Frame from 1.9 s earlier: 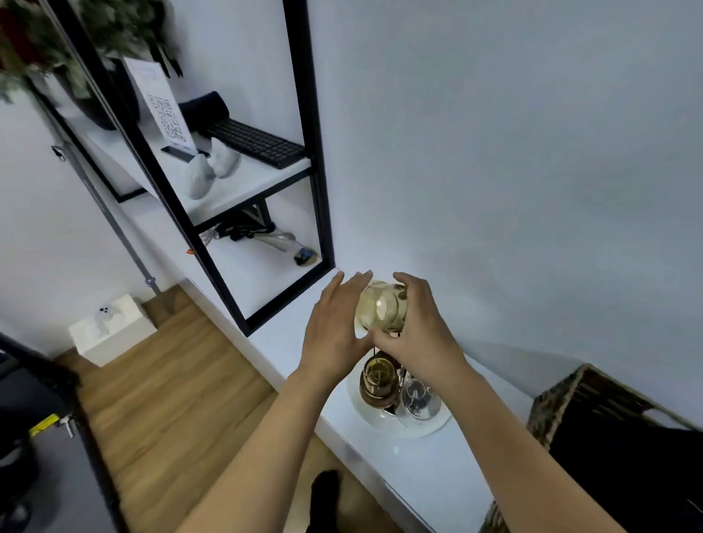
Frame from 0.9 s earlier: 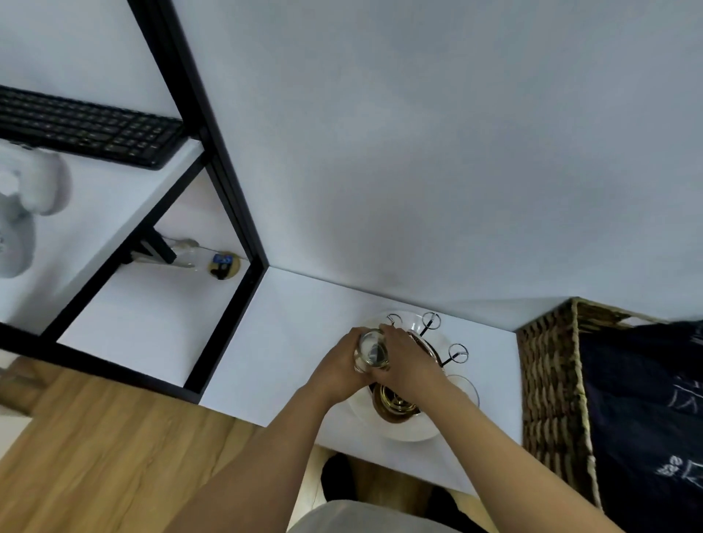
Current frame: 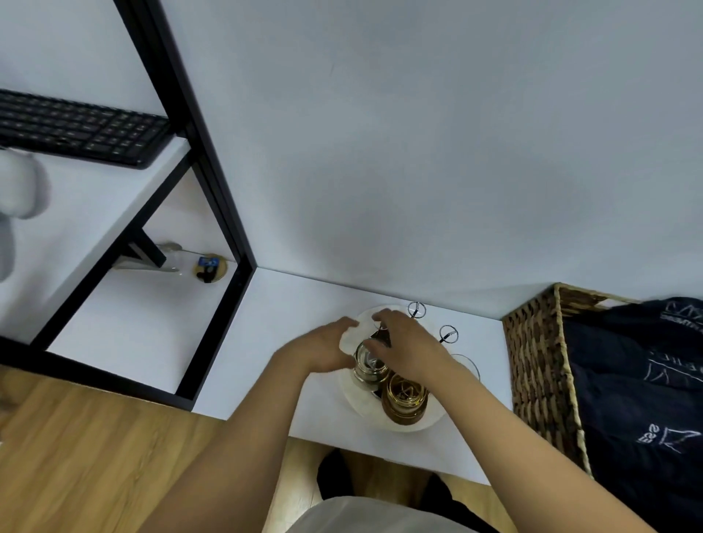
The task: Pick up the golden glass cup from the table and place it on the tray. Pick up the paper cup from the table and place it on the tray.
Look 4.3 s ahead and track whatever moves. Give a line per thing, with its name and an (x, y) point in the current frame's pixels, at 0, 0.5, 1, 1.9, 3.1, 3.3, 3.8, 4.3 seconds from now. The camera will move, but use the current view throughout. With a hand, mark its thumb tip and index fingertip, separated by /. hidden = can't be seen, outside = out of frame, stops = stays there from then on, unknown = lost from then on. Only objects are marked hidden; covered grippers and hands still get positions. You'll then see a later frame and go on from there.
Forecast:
left hand: (358, 356)/(356, 309) (427, 314)/(421, 255) outside unknown
right hand: (368, 337)/(376, 307) (439, 314)/(469, 267) outside unknown

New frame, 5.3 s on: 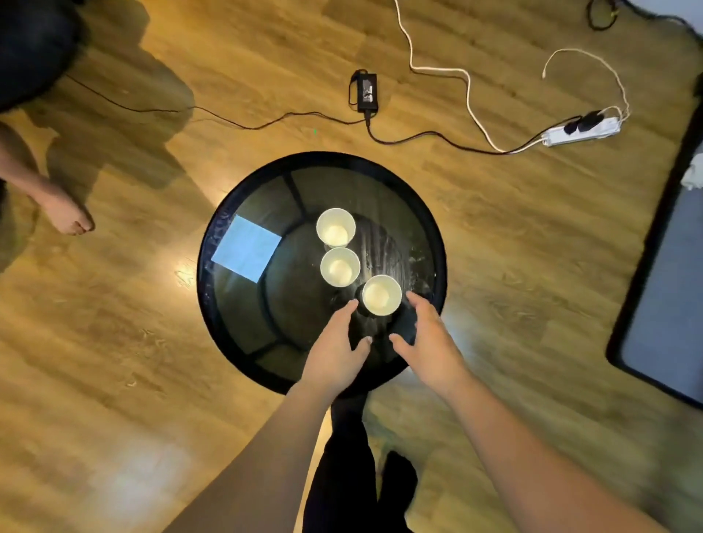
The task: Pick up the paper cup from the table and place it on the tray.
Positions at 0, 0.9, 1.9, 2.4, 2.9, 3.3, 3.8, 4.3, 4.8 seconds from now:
white paper cup: (381, 296) (687, 267) hidden hidden hidden hidden hidden hidden hidden
left hand: (368, 338)/(352, 299) outside unknown
right hand: (391, 336)/(408, 293) (629, 343)/outside unknown

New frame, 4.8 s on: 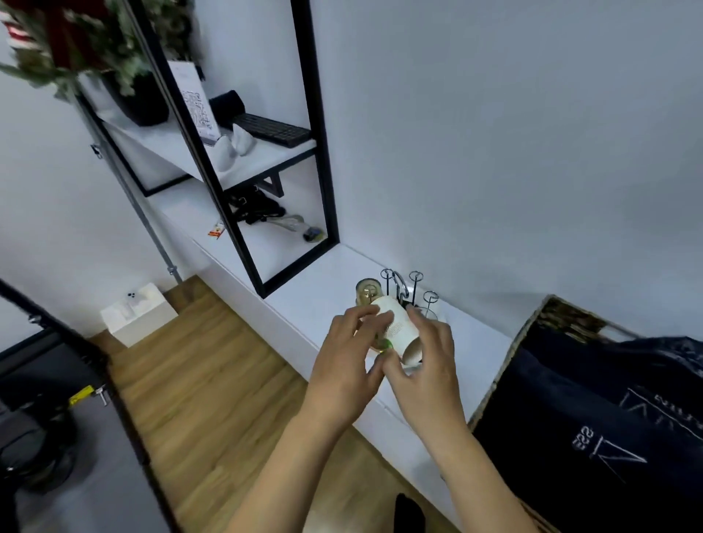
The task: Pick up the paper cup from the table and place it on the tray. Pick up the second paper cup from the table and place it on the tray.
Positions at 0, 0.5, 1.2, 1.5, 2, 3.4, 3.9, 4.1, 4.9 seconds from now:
white paper cup: (397, 329) (381, 240) (382, 258) (385, 268) (385, 272) hidden hidden hidden hidden
left hand: (384, 350)/(386, 314) (379, 253)/(375, 228) (378, 267)/(386, 251) (381, 273)/(391, 260) (381, 277)/(390, 268) outside unknown
right hand: (386, 353)/(404, 307) (376, 253)/(386, 218) (377, 262)/(388, 249) (386, 274)/(393, 264) (387, 280)/(395, 272) outside unknown

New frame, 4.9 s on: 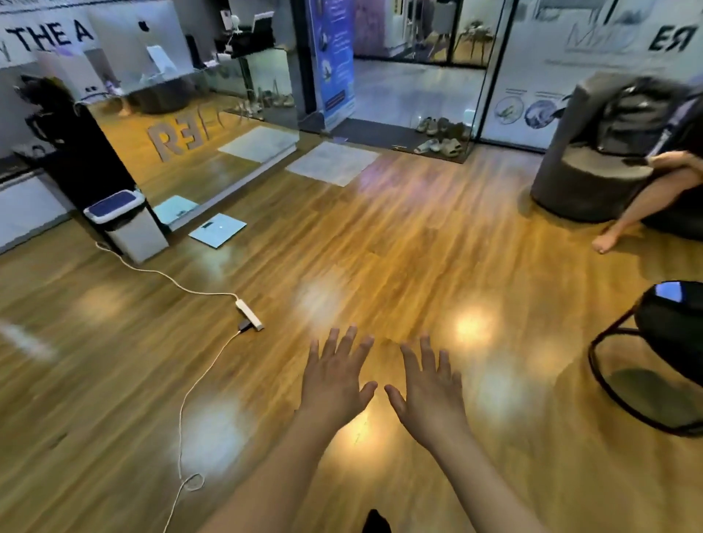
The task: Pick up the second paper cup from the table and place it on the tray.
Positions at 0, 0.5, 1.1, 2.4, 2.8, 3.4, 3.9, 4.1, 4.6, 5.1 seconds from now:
left hand: (384, 374)/(375, 328) (499, 275)/(503, 243) (648, 250)/(670, 230) outside outside outside outside outside outside outside
right hand: (392, 380)/(413, 338) (509, 277)/(536, 259) (653, 257)/(695, 253) outside outside outside outside outside outside (660, 509)/outside

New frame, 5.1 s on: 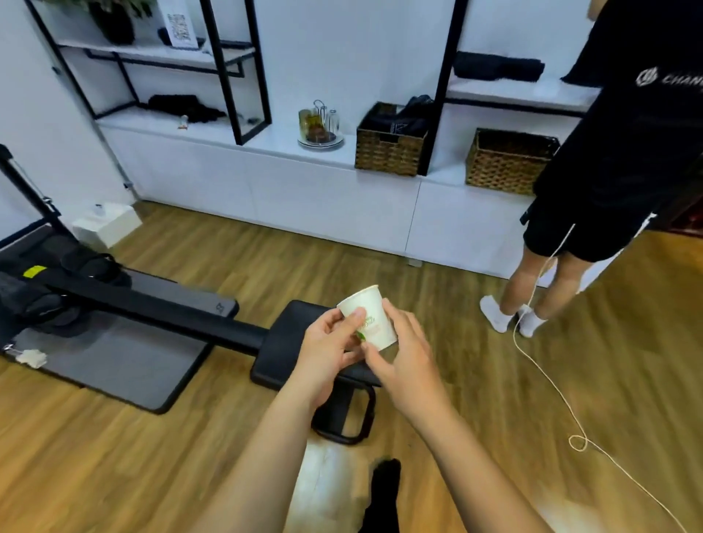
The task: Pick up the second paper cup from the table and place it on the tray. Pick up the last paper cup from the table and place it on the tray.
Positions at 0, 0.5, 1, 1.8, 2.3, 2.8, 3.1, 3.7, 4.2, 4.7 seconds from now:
white paper cup: (368, 318) (446, 204) (461, 147) (375, 98) (344, 81) (331, 63) (325, 61) (322, 93) (323, 105) (323, 106)
left hand: (360, 313)/(361, 312) (443, 198)/(440, 203) (457, 144)/(452, 150) (372, 98)/(369, 102) (341, 76)/(337, 86) (326, 67)/(324, 56) (322, 69)/(320, 59) (321, 97)/(323, 93) (321, 108)/(323, 106) (322, 90)/(322, 82)
right hand: (366, 344)/(382, 301) (443, 217)/(456, 191) (460, 160)/(466, 140) (375, 105)/(376, 92) (344, 91)/(346, 74) (330, 74)/(330, 59) (325, 69)/(326, 55) (321, 97)/(325, 94) (322, 109)/(325, 108) (326, 95)/(334, 89)

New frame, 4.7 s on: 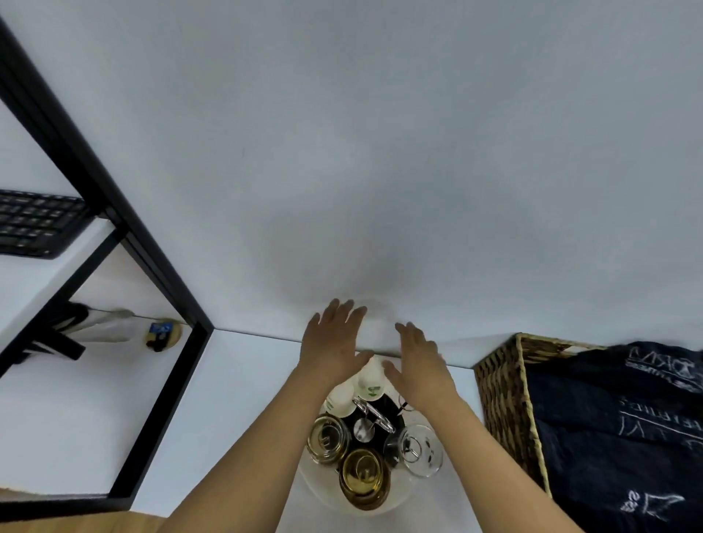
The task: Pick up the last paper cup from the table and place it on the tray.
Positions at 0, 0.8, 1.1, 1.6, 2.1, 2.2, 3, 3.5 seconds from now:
left hand: (371, 345)/(363, 300) (613, 526)/(625, 448) outside unknown
right hand: (385, 358)/(402, 321) outside/(690, 498) outside unknown

